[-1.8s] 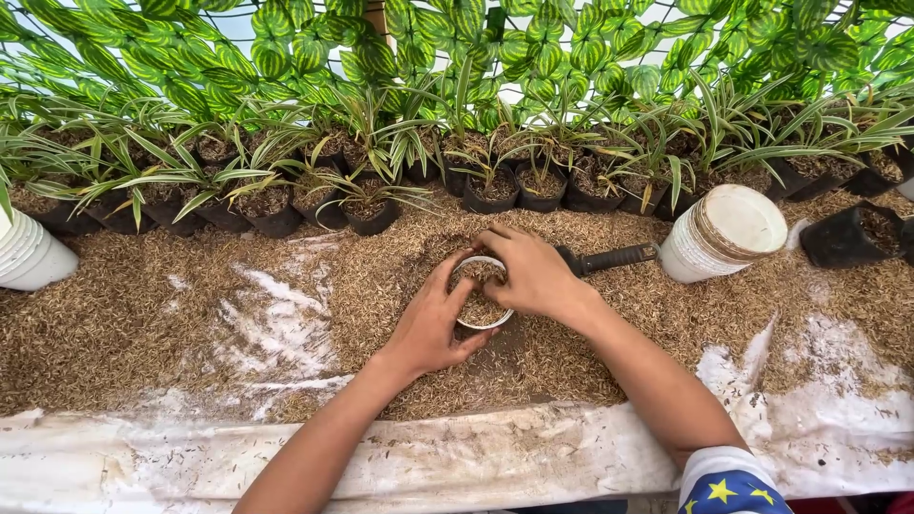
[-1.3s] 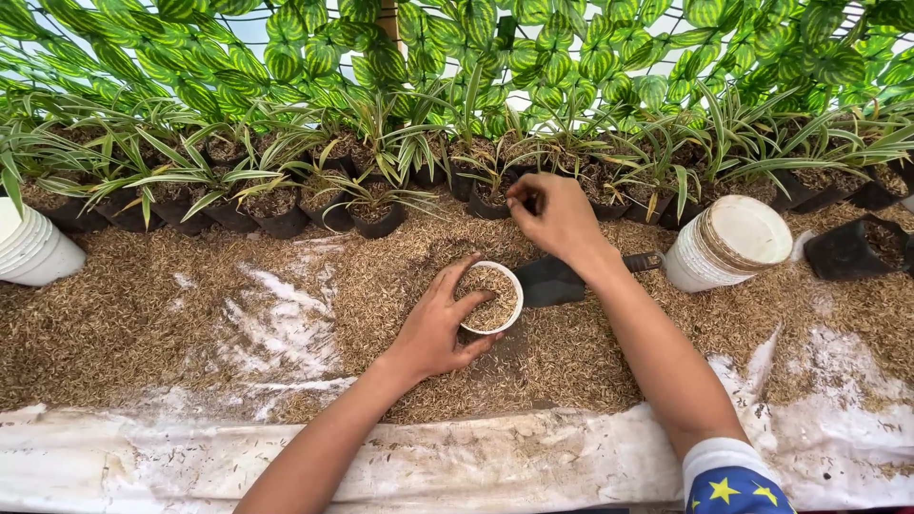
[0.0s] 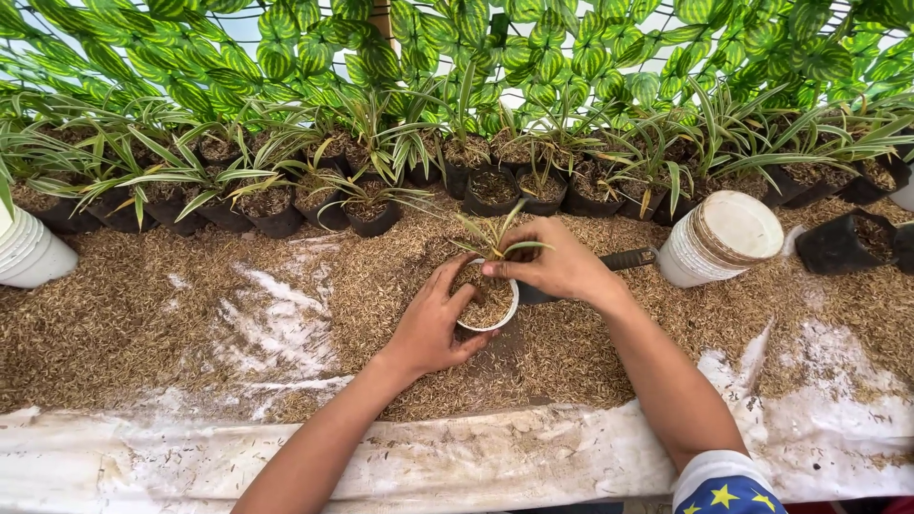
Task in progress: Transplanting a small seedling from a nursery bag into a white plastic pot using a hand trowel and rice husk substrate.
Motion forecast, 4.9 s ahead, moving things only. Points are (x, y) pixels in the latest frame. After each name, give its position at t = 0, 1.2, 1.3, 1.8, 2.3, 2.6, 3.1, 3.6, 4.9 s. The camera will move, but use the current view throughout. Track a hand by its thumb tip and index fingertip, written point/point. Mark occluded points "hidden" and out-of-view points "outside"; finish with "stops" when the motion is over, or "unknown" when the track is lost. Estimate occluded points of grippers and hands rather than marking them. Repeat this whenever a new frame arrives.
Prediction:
small striped-leaf seedling: (496, 250) (478, 280) (478, 280) (476, 282) (480, 285) (481, 285) (482, 283) (482, 273) (477, 269)
left hand: (491, 339)/(482, 300) (505, 335)/(470, 264) (505, 335)/(473, 263) (486, 313)/(455, 275) (462, 304)/(463, 296) (466, 310)/(455, 301) (477, 314)/(475, 308) (483, 303)/(477, 294) (480, 300)/(471, 287)
right hand: (481, 265)/(496, 269) (484, 300)/(496, 301) (486, 300)/(497, 302) (500, 306)/(498, 300) (496, 303)/(498, 303) (493, 295)/(496, 294) (495, 296)/(495, 296) (503, 297)/(489, 283) (494, 285)/(485, 278)

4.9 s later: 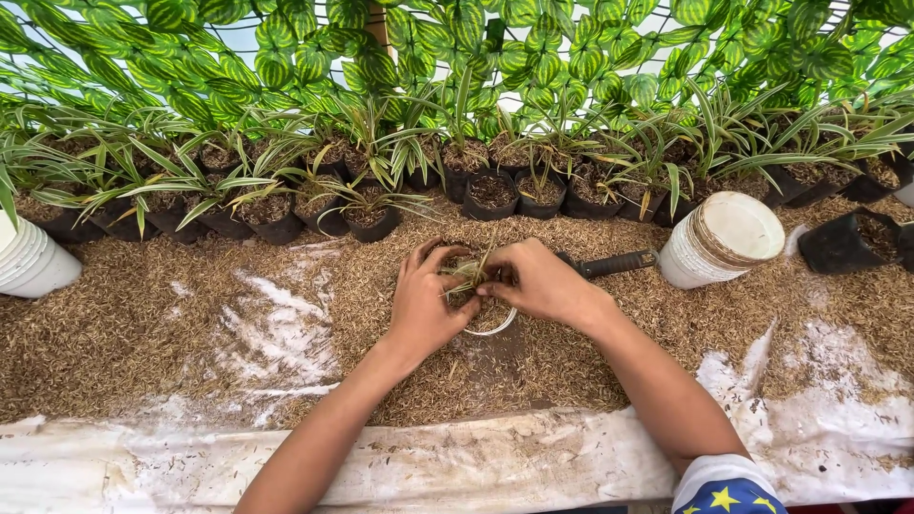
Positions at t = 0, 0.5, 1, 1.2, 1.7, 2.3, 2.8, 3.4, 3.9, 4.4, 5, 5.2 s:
small white plastic pot: (483, 300) (484, 300) (483, 301) (482, 301) (482, 299) (482, 300) (482, 300) (483, 300) (478, 307) (476, 307) (484, 320) (485, 321)
black hand trowel: (587, 267) (587, 267) (587, 267) (587, 267) (587, 267) (587, 267) (587, 267) (595, 276) (590, 244) (585, 262) (558, 276) (519, 268)
left hand: (478, 306)/(470, 293) (480, 304)/(463, 302) (482, 305)/(467, 302) (482, 305)/(470, 298) (469, 303)/(470, 293) (467, 305)/(468, 295) (467, 303)/(472, 288) (502, 326)/(472, 261) (498, 351)/(457, 268) (501, 347)/(458, 280) (509, 362)/(477, 296) (510, 366)/(479, 298)
right hand: (493, 290)/(483, 284) (509, 283)/(489, 275) (513, 276)/(500, 286) (517, 282)/(498, 295) (512, 276)/(493, 277) (526, 288)/(504, 304) (573, 275)/(552, 246) (626, 291)/(622, 280) (640, 251)/(618, 238) (617, 280)/(608, 257) (587, 300)/(593, 292) (549, 289)/(545, 276)

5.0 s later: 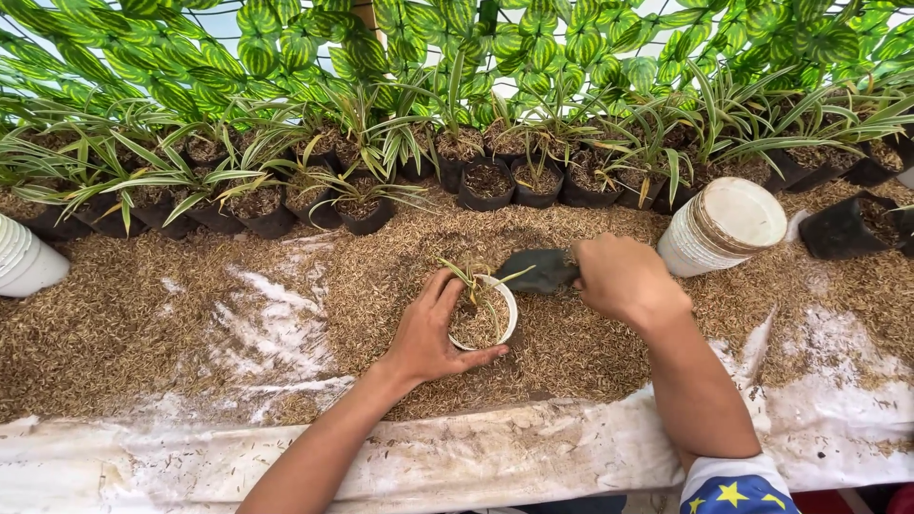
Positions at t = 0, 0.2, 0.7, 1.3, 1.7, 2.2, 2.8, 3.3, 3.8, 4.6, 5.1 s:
black hand trowel: (554, 270) (516, 260) (500, 253) (548, 245) (538, 252) (541, 199) (535, 216) (535, 218) (515, 226) (494, 238) (505, 233)
left hand: (506, 355)/(473, 288) (507, 359)/(475, 290) (495, 377)/(473, 290) (498, 344)/(481, 276) (490, 328)/(475, 278) (501, 351)/(472, 266) (498, 347)/(478, 278) (500, 349)/(466, 256) (504, 344)/(463, 250) (499, 352)/(460, 247) (496, 347)/(462, 257)
right hand: (585, 290)/(591, 283) (546, 280)/(542, 266) (533, 278)/(511, 255) (588, 258)/(580, 242) (581, 263)/(575, 247) (579, 238)/(581, 205) (510, 266)/(496, 247) (498, 261)/(492, 241) (484, 264)/(477, 239) (465, 282)/(456, 259) (475, 275)/(472, 252)

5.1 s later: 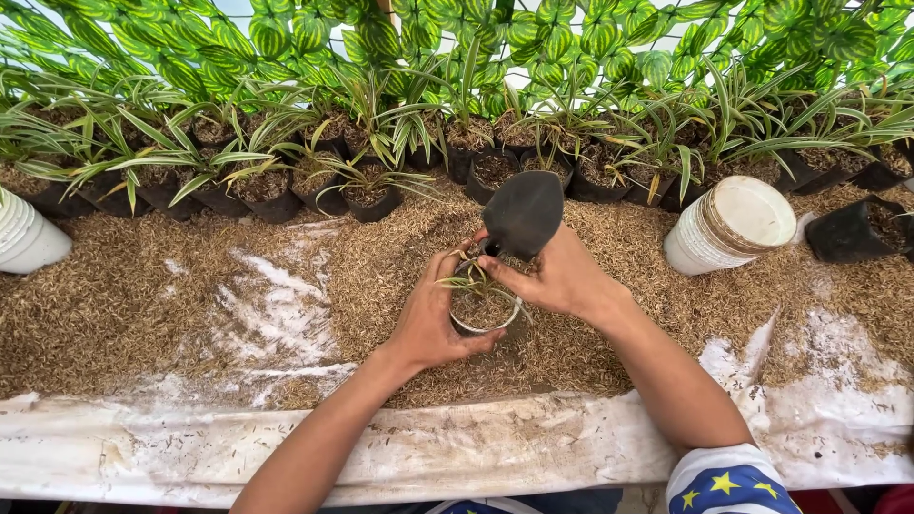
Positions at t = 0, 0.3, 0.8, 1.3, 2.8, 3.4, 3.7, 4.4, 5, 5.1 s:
small striped-leaf seedling: (473, 284) (474, 286) (476, 290) (473, 296) (482, 295) stops
black hand trowel: (517, 224) (525, 220) (515, 223) (507, 224) (525, 214) (523, 227) (518, 218) (520, 220) (523, 219) (535, 218)

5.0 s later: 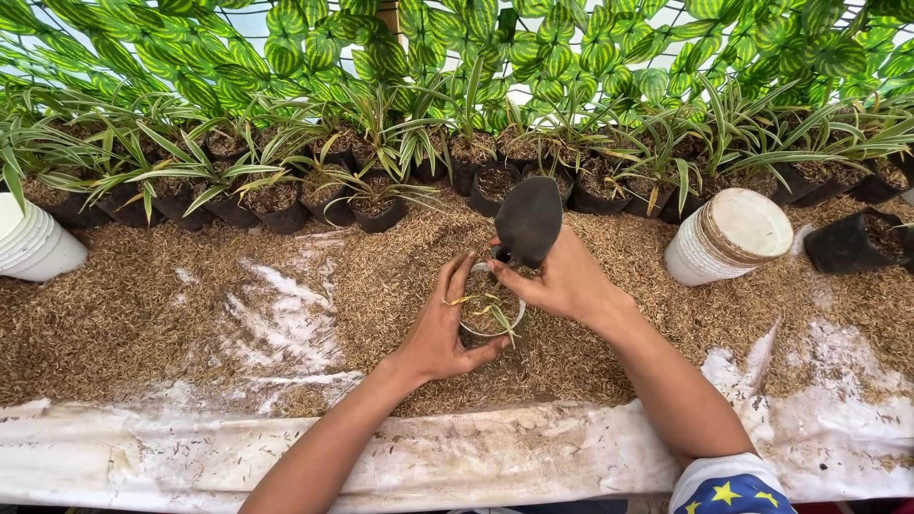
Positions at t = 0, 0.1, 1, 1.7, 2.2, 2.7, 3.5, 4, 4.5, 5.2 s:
small striped-leaf seedling: (490, 306) (487, 306) (476, 304) (472, 288) (474, 284) (476, 280) (477, 277) (485, 286) (482, 283) (478, 282)

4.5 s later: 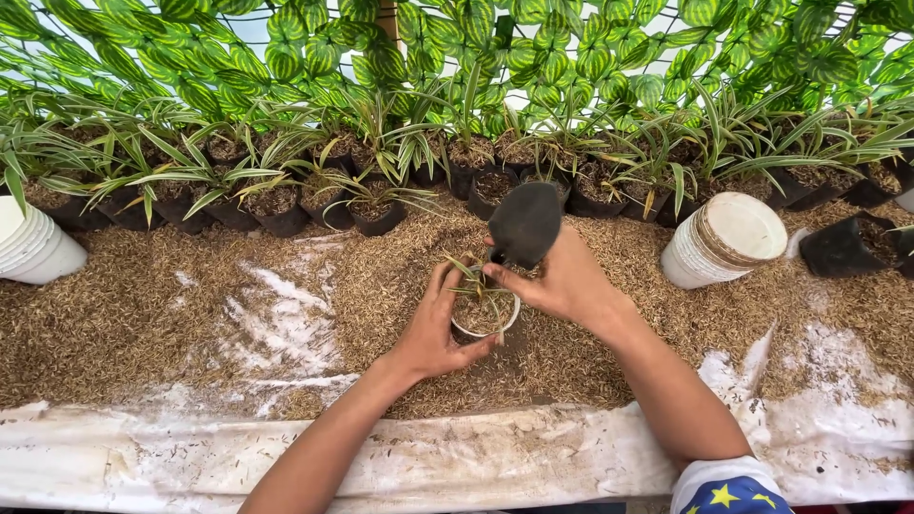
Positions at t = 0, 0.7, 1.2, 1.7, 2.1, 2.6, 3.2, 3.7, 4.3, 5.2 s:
black hand trowel: (521, 233) (516, 233) (520, 231) (531, 192) (594, 265) (557, 278) (522, 258) (557, 252) (551, 265) (549, 264)
left hand: (502, 348)/(468, 260) (501, 357)/(472, 252) (501, 356)/(465, 253) (498, 347)/(479, 261) (493, 345)/(478, 278) (501, 354)/(480, 283) (504, 352)/(488, 291) (496, 331)/(481, 267) (499, 358)/(475, 264) (503, 352)/(464, 266)
right hand: (490, 264)/(494, 251) (481, 267)/(480, 244) (490, 270)/(492, 250) (520, 238)/(513, 224) (636, 274)/(621, 259) (589, 306)/(596, 302) (547, 275)/(540, 265) (595, 265)/(582, 246) (590, 278)/(584, 260) (591, 284)/(587, 254)

